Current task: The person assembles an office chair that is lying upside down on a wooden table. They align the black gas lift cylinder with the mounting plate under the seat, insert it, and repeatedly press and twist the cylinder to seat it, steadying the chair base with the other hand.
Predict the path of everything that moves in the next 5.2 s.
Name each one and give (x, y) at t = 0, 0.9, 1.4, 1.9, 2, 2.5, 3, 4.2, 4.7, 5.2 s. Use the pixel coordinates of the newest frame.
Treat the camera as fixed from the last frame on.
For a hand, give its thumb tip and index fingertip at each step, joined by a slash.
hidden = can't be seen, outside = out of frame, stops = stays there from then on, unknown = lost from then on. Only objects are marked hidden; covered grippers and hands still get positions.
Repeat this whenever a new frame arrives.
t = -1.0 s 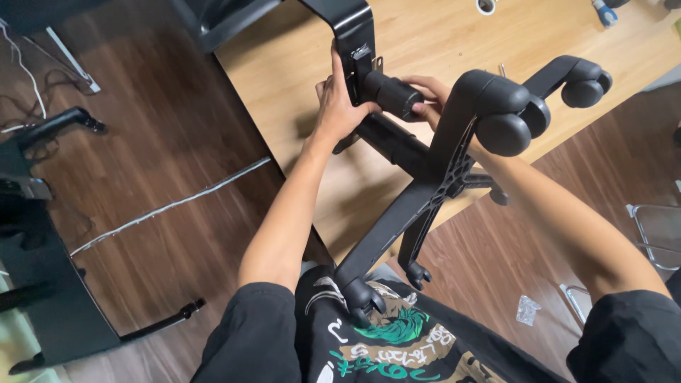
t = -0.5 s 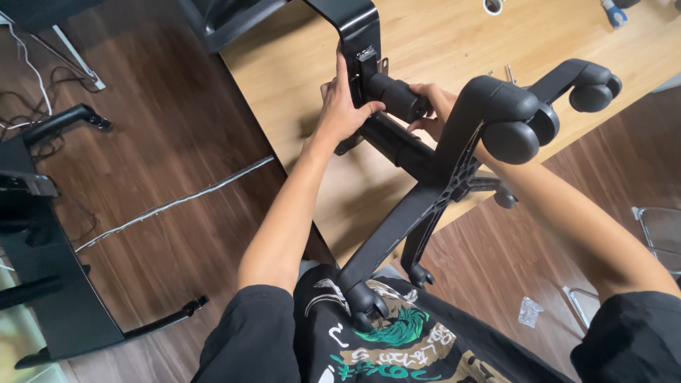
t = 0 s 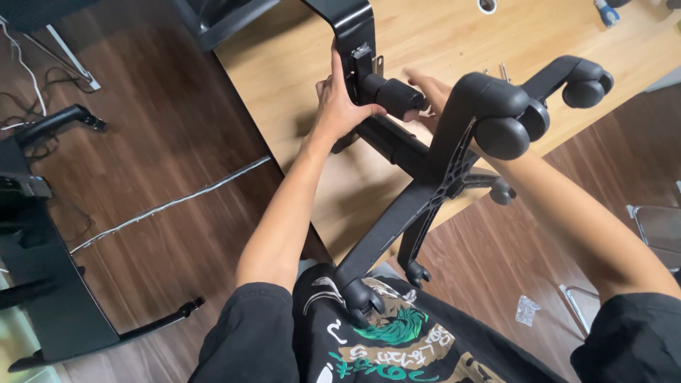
left hand: (385, 116)/(330, 44) (372, 103)/(333, 50) (376, 100)/(325, 47) (374, 97)/(387, 77) (373, 98)/(389, 78) (371, 101)/(389, 73) (369, 101)/(362, 86) (368, 96)/(357, 84) (364, 90)/(353, 84) (374, 107)/(335, 48)
right hand: (404, 119)/(403, 80) (394, 118)/(415, 91) (387, 110)/(395, 90) (392, 115)/(401, 86) (392, 118)/(401, 84) (391, 109)/(402, 82) (393, 121)/(391, 77) (401, 87)/(394, 101) (393, 87)/(386, 102) (382, 114)/(400, 95)

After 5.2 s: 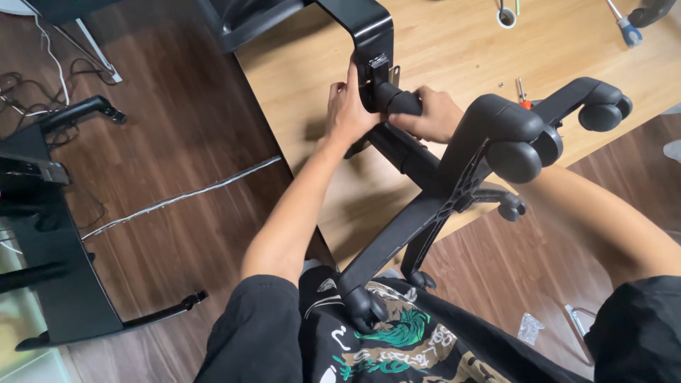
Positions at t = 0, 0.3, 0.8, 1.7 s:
right hand: (394, 120)/(413, 103) (408, 87)/(395, 119) (412, 100)/(412, 120) (399, 120)/(419, 97)

